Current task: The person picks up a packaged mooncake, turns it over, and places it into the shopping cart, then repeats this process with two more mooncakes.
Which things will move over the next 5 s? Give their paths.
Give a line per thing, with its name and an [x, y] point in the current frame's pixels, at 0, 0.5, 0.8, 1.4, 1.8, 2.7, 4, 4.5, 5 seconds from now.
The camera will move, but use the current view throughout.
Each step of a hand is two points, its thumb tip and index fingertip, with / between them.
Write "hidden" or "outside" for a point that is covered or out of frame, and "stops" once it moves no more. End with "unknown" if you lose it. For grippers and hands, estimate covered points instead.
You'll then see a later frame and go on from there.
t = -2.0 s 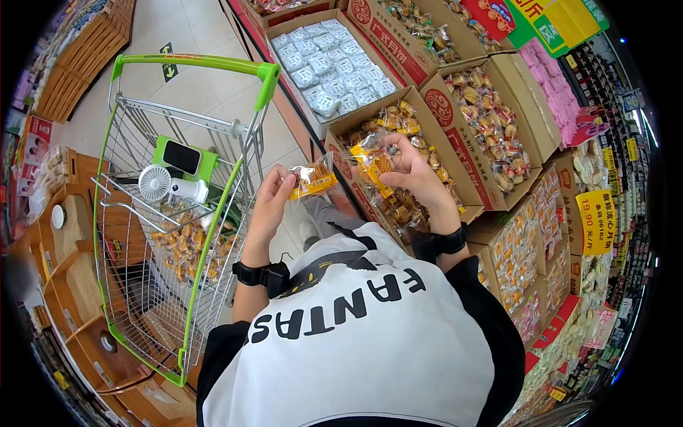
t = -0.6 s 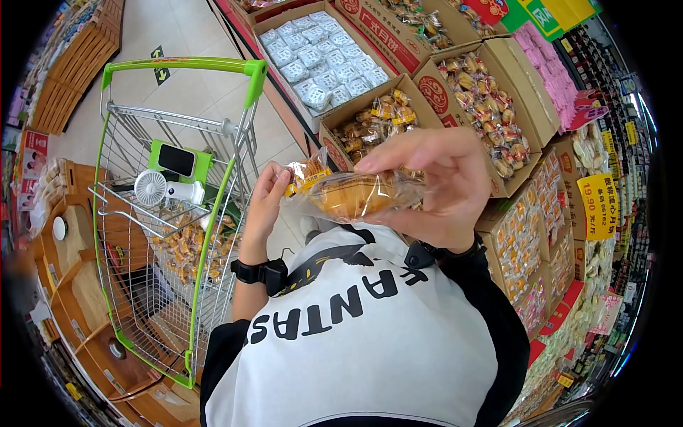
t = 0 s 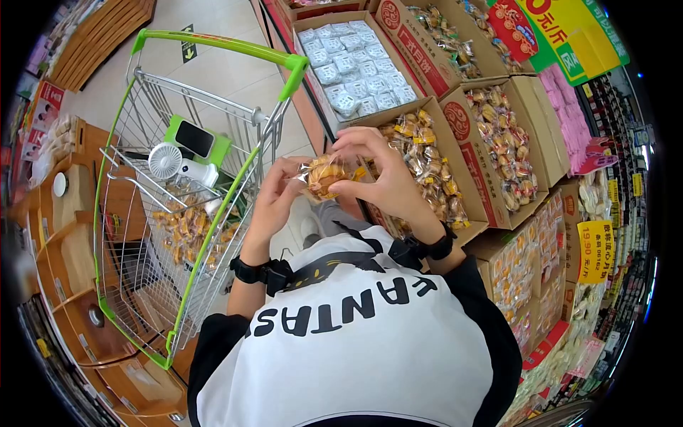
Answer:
mooncake in clear and yellow wrapper: [320, 165] [302, 161] [257, 169] [214, 248] [208, 261] hidden hidden hidden hidden
mooncake in clear and yellow wrapper: [332, 176] [305, 181] [266, 184] [222, 253] [215, 266] hidden hidden hidden hidden
left hand: [302, 176]/[303, 173] [278, 178]/[281, 176] [256, 198]/[240, 185] [213, 261]/[200, 261] [203, 272]/[199, 263] [179, 252]/[181, 246] [319, 178]/[326, 167] [316, 180]/[326, 167] [310, 178]/[320, 164]
right hand: [335, 184]/[339, 149] [315, 187]/[319, 153] [278, 188]/[274, 153] [225, 253]/[216, 225] [215, 260]/[210, 236] [254, 241]/[239, 231] [422, 152]/[421, 145] [395, 153]/[396, 147] [386, 158]/[385, 146]

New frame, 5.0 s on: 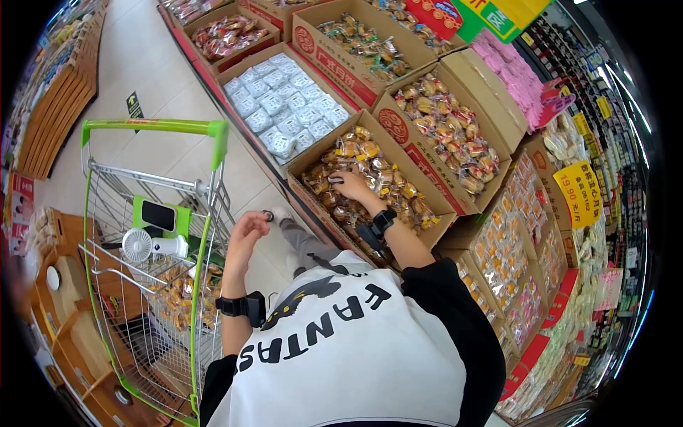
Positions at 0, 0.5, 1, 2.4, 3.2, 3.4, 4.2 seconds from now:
mooncake in clear and yellow wrapper: hidden [335, 180] [289, 195] [269, 216] [269, 217] [271, 217] [270, 223]
mooncake in clear and yellow wrapper: hidden hidden hidden hidden [352, 144] [353, 145] [270, 208]
left hand: [261, 232]/[266, 217] [265, 232]/[268, 218] [289, 227]/[273, 190] [266, 223]/[263, 219] [266, 226]/[264, 214] [267, 226]/[265, 215] [256, 220]/[268, 220]
right hand: [333, 185]/[330, 174] [335, 186]/[332, 171] [300, 203]/[287, 183] [341, 163]/[343, 157] [347, 156]/[348, 141] [348, 153]/[349, 137] [286, 229]/[262, 216]

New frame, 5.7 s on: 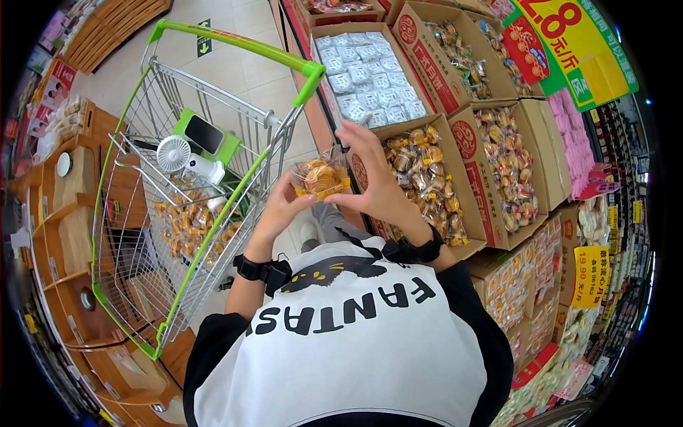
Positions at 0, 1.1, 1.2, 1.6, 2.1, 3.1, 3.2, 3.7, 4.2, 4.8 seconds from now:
mooncake in clear and yellow wrapper: [317, 171] [232, 238] [226, 244] [207, 256] hidden hidden hidden hidden hidden hidden
mooncake in clear and yellow wrapper: [324, 181] [239, 244] [234, 250] [213, 260] hidden hidden hidden hidden hidden hidden
left hand: [316, 195]/[310, 164] [235, 254]/[226, 238] [230, 260]/[221, 245] [205, 266]/[201, 257] [161, 260]/[157, 253] [280, 191]/[286, 188] [294, 186]/[299, 183] [342, 178]/[348, 179] [344, 179]/[350, 181] [338, 183]/[344, 184]
right hand: [334, 191]/[341, 130] [245, 249]/[233, 220] [242, 254]/[229, 227] [217, 260]/[202, 235] [207, 248]/[188, 237] [322, 210]/[312, 206] [334, 205]/[325, 200] [386, 176]/[386, 170] [407, 183]/[412, 184] [406, 188]/[410, 185]

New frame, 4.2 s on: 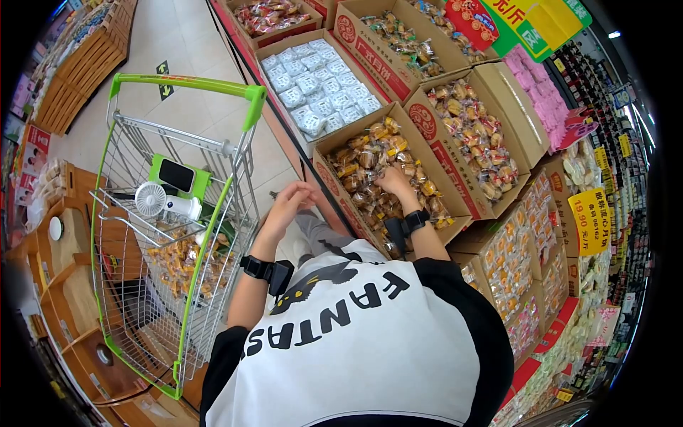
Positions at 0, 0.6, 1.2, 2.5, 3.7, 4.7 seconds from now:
mooncake in clear and yellow wrapper: hidden hidden [334, 158] [289, 196] [284, 200] [293, 209]
mooncake in clear and yellow wrapper: hidden hidden hidden [395, 129] [370, 143] [301, 194]
left hand: [306, 189]/[313, 189] [301, 194]/[308, 194] [292, 187]/[305, 188] [286, 200]/[278, 178] [281, 203]/[274, 182] [270, 193]/[285, 184]
right hand: [376, 178]/[382, 178] [376, 183]/[380, 179] [346, 175]/[341, 164] [397, 132]/[397, 122] [372, 150]/[377, 128] [311, 201]/[296, 172]

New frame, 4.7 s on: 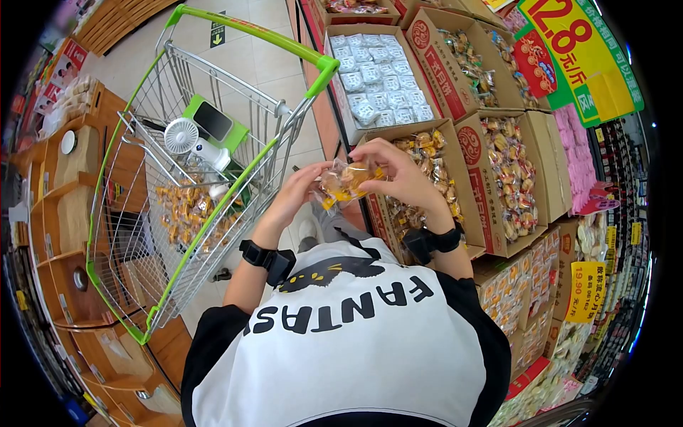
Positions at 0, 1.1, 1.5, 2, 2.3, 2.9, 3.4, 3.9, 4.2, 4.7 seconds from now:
mooncake in clear and yellow wrapper: [334, 188] [326, 175] [305, 177] [229, 201] [209, 228] [196, 256] hidden hidden hidden hidden
mooncake in clear and yellow wrapper: [354, 176] [332, 185] [313, 193] [239, 212] [216, 232] [202, 256] hidden hidden hidden hidden
left hand: [317, 166]/[333, 162] [333, 203]/[324, 158] [311, 205]/[306, 157] [242, 224]/[206, 184] [210, 243]/[184, 218] [192, 258]/[187, 247] [158, 244]/[157, 236] [225, 204]/[229, 197] [284, 180]/[290, 174] [336, 165]/[344, 166]
right hand: [362, 185]/[356, 153] [343, 192]/[339, 151] [322, 205]/[316, 158] [253, 221]/[238, 182] [223, 232]/[216, 207] [198, 249]/[204, 229] [219, 235]/[205, 237] [285, 218]/[273, 217] [332, 187]/[323, 182] [403, 160]/[403, 156]

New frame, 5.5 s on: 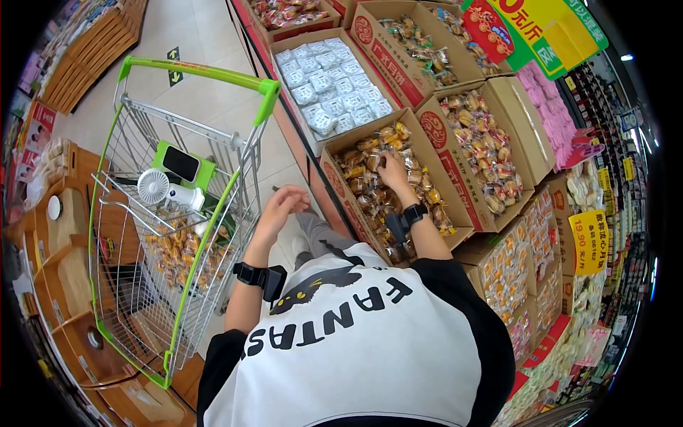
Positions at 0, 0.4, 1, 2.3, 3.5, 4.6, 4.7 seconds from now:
mooncake in clear and yellow wrapper: hidden hidden [383, 163] [294, 196] [290, 201] [283, 204] [282, 203]
left hand: [298, 193]/[306, 191] [294, 194]/[302, 192] [296, 197]/[303, 195] [287, 196]/[284, 178] [285, 206]/[279, 188] [278, 208]/[272, 192] [277, 208]/[271, 192]
right hand: [378, 165]/[382, 153] [375, 161]/[382, 146] [381, 162]/[384, 163] [321, 202]/[318, 199] [363, 166]/[359, 151] [351, 155]/[355, 147] [352, 154]/[359, 147]

